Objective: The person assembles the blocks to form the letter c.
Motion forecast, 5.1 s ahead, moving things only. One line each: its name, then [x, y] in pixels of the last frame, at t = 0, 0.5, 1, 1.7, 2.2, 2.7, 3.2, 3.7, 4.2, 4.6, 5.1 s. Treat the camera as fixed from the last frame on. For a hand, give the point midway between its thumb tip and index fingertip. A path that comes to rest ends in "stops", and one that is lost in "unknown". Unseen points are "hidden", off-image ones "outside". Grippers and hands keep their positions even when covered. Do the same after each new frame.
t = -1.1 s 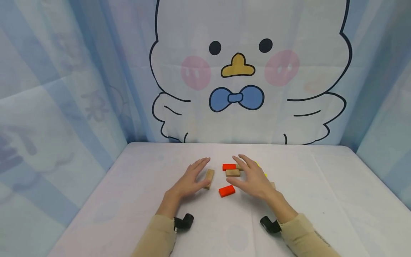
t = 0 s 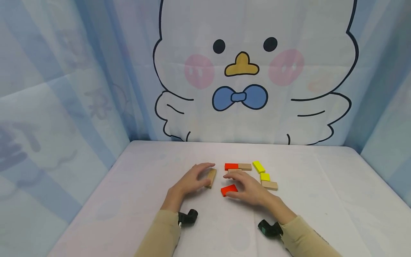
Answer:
plain wooden block: [211, 178] [212, 178] [214, 179] [218, 179] [218, 179] [222, 179] stops
left hand: [214, 172] [213, 175] [215, 176] [220, 176] [218, 177] [222, 181] stops
right hand: [226, 185] [229, 189] [231, 191] [235, 192] [236, 195] [236, 196] [235, 197] [233, 197] stops

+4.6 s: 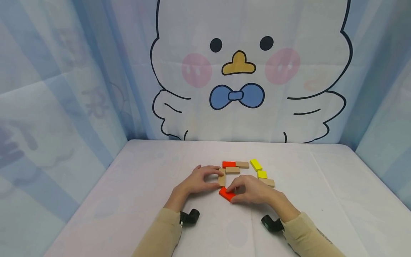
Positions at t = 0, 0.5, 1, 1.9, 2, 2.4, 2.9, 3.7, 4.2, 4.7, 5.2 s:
plain wooden block: [232, 171] [232, 171] [232, 171] [232, 171] [232, 171] [232, 170] [232, 170] [234, 176] [240, 184] [244, 192] [243, 196]
right hand: [229, 196] [228, 195] [227, 194] [230, 179] [232, 176] [232, 171] [232, 170] [235, 175] [241, 183] [244, 191] [244, 196]

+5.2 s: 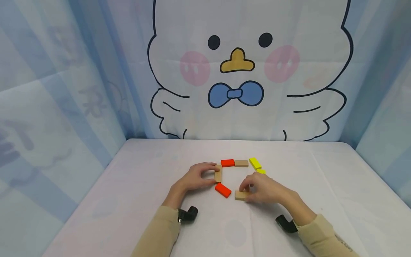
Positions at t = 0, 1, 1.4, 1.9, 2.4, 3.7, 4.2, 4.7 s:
right hand: [243, 195] [238, 198] [238, 199] [238, 198] [240, 189] [242, 169] [254, 172] [261, 176]

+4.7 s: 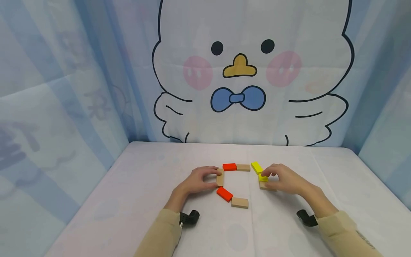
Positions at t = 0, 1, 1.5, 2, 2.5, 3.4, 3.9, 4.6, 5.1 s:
plain wooden block: [266, 186] [264, 191] [258, 195] [257, 197] stops
right hand: [263, 180] [264, 190] [259, 194] [258, 196] [257, 197] [258, 194] [261, 183] [263, 177] [264, 178]

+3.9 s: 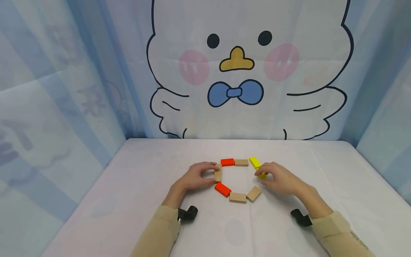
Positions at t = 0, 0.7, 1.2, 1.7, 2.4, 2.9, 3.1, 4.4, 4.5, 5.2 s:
short yellow block: [261, 174] [261, 173] [260, 173] [259, 175] [257, 181] stops
right hand: [259, 179] [261, 172] [262, 173] [260, 175] [260, 180] [259, 181] [259, 182] [241, 158] [238, 157] [230, 157]

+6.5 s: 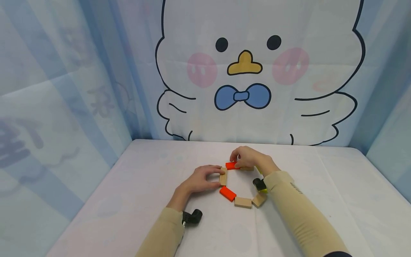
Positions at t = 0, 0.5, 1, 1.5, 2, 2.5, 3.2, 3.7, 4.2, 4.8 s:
plain wooden block: [247, 168] [247, 168] [247, 168] [247, 168] [247, 168] [247, 168] [246, 167] [246, 167] [245, 163] [241, 161]
right hand: [234, 163] [231, 163] [230, 163] [230, 163] [230, 162] [237, 161] [245, 164] [245, 167] [245, 163] [241, 159]

